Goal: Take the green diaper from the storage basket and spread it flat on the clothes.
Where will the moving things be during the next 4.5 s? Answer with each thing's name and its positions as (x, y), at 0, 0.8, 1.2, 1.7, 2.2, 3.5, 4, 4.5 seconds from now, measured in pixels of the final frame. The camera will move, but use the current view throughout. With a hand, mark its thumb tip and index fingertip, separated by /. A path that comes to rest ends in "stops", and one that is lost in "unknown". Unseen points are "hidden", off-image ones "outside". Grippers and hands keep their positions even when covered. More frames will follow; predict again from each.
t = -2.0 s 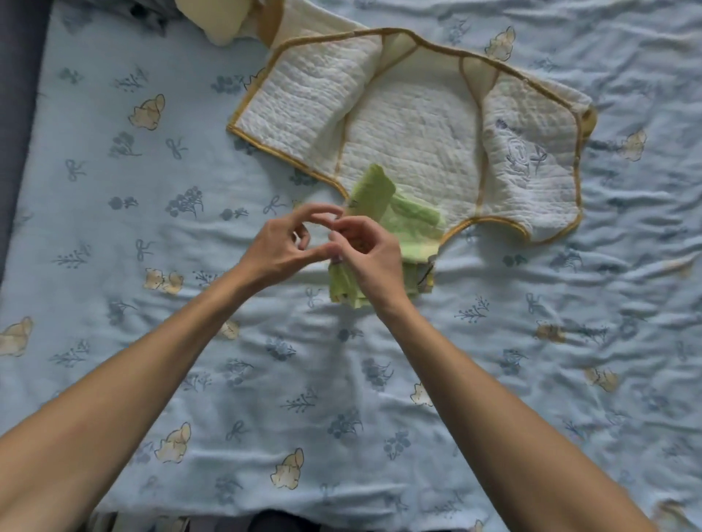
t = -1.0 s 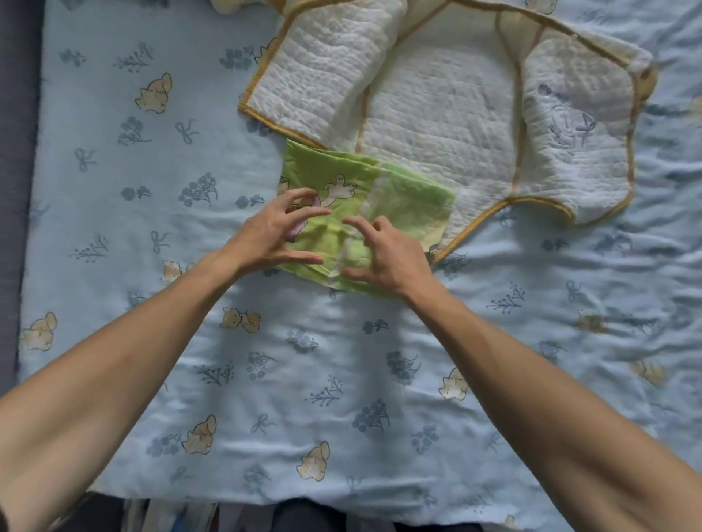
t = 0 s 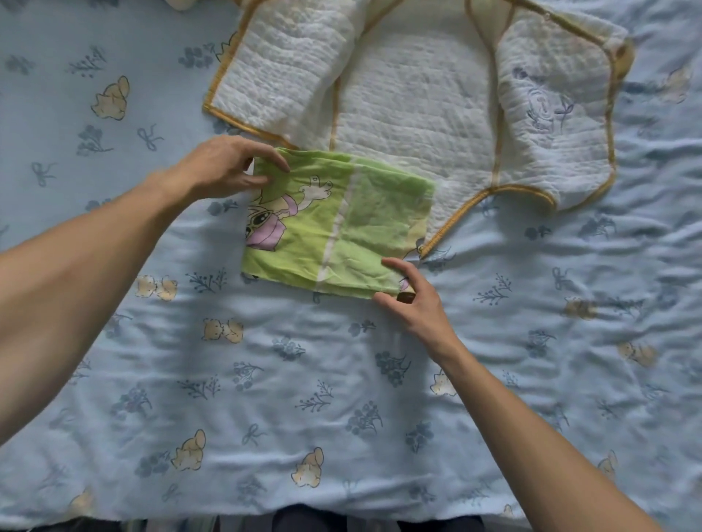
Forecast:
green and yellow cloth diaper: (338, 224) (335, 241) (358, 251) (356, 245) (367, 266) (430, 154) (426, 159) (441, 160)
left hand: (272, 183)/(286, 168) (296, 321)/(299, 288) (305, 293)/(306, 244) (334, 272)/(341, 230) (331, 279)/(336, 242) (402, 143)/(389, 93) (405, 106)/(389, 92) (414, 136)/(415, 124)
right hand: (374, 296)/(379, 264) (421, 183)/(405, 158) (438, 223)/(457, 195) (351, 293)/(380, 213) (405, 296)/(396, 254) (467, 156)/(479, 104) (474, 151)/(484, 108) (494, 148)/(525, 81)

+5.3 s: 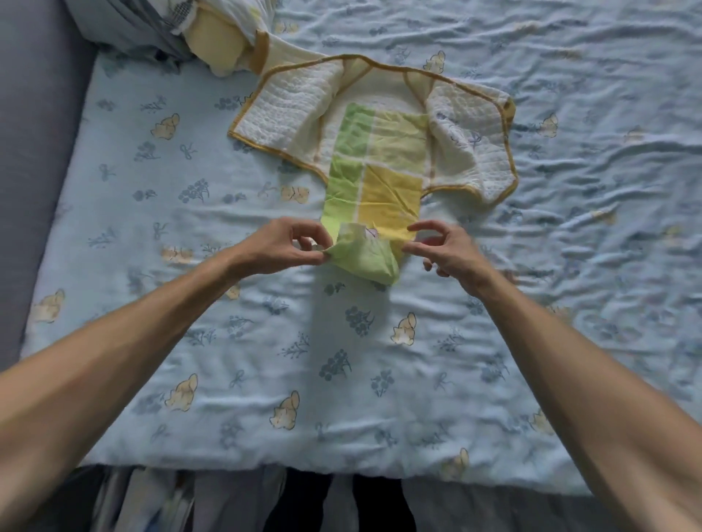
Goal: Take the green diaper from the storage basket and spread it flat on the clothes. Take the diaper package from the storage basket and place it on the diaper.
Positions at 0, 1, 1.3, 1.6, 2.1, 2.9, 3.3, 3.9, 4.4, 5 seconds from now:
green and yellow cloth diaper: (375, 195) (363, 245) (360, 246) (360, 246) (360, 246) (360, 246) (360, 246) hidden hidden hidden
left hand: (329, 259)/(330, 257) (306, 356)/(315, 346) (331, 332)/(326, 274) (339, 325)/(335, 260) (343, 331)/(334, 269) (365, 227)/(350, 157) unknown
right hand: (403, 246)/(406, 231) (384, 377)/(378, 365) (378, 340)/(384, 302) (371, 321)/(378, 279) (363, 321)/(371, 286) (388, 264)/(412, 184) unknown

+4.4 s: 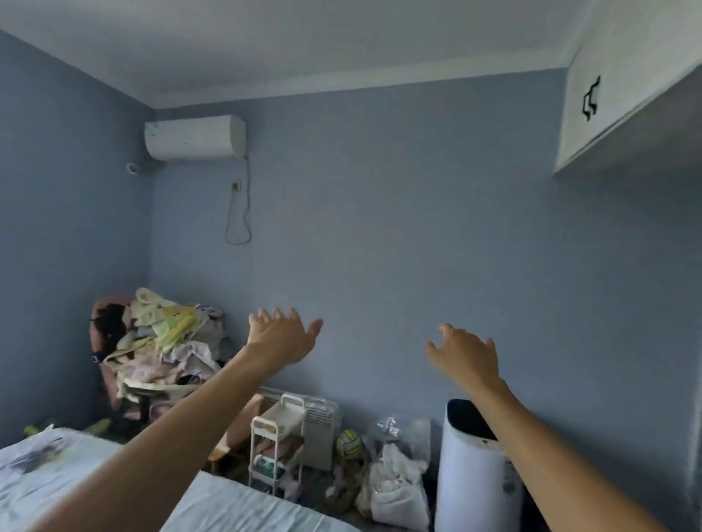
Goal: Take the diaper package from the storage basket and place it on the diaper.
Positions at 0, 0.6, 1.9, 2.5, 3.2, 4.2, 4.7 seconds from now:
small yellow and silver diaper package: hidden hidden (277, 419) (277, 419) (271, 418) (278, 419) (276, 386)
left hand: (317, 322)/(286, 315) (435, 314)/(418, 304) (322, 315)/(313, 311) (288, 365)/(283, 366) (277, 419)/(267, 421) (280, 425)/(269, 420) (277, 391)/(267, 390)
right hand: (432, 340)/(441, 330) (511, 330)/(519, 325) (357, 318)/(353, 315) (301, 355)/(296, 355) (278, 418)/(271, 418) (287, 420)/(273, 416) (285, 386)/(273, 384)

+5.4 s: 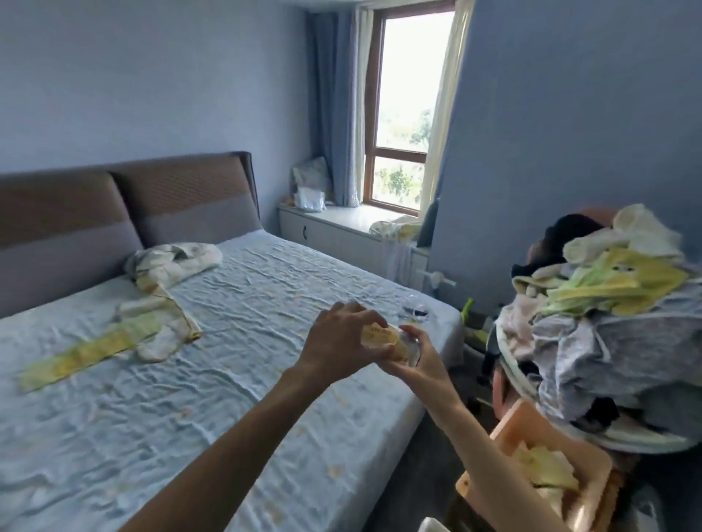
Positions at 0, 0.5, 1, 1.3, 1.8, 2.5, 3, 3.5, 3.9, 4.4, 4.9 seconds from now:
small yellow and silver diaper package: (389, 342) (119, 392) outside outside outside outside outside outside (68, 351) (103, 362) (96, 357)
left hand: (395, 346)/(386, 321) (99, 381)/(111, 356) outside outside outside outside outside outside (52, 357)/(52, 349) (91, 366)/(91, 364) (87, 368)/(91, 359)
right hand: (375, 366)/(397, 331) (102, 426)/(143, 366) outside outside outside outside outside outside/(3, 305) (82, 356)/(85, 348) (117, 367)/(117, 357) (106, 361)/(115, 350)

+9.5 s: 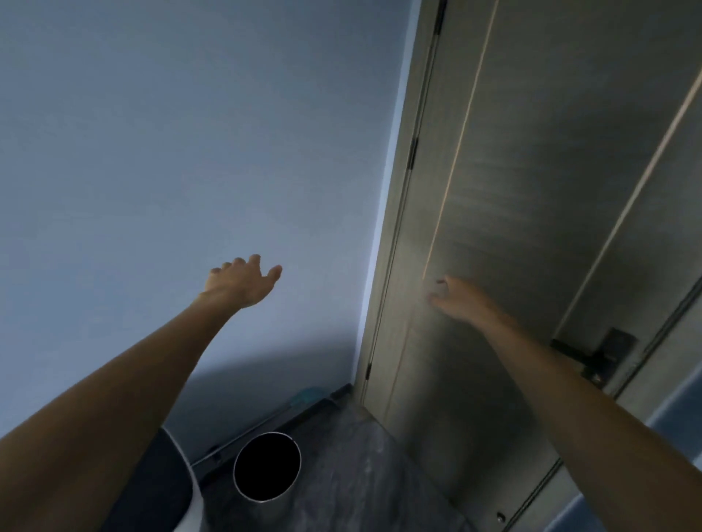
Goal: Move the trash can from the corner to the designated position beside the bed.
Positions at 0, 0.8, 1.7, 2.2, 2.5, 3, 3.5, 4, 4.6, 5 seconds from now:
white trash can with black interior: (268, 472) (268, 472) (267, 479) (266, 469) (275, 443) (277, 331) (211, 250) (28, 411) hidden hidden
left hand: (277, 264)/(255, 256) (281, 389)/(242, 376) (262, 502)/(233, 474) (262, 485)/(234, 459) (268, 459)/(234, 434) (282, 322)/(242, 294) (231, 234)/(173, 211) (30, 456)/outside unknown
right hand: (426, 294)/(437, 278) (314, 387)/(306, 359) (298, 466)/(284, 433) (291, 463)/(283, 427) (299, 431)/(286, 397) (312, 303)/(282, 280) (287, 194)/(218, 167) (193, 260)/outside unknown

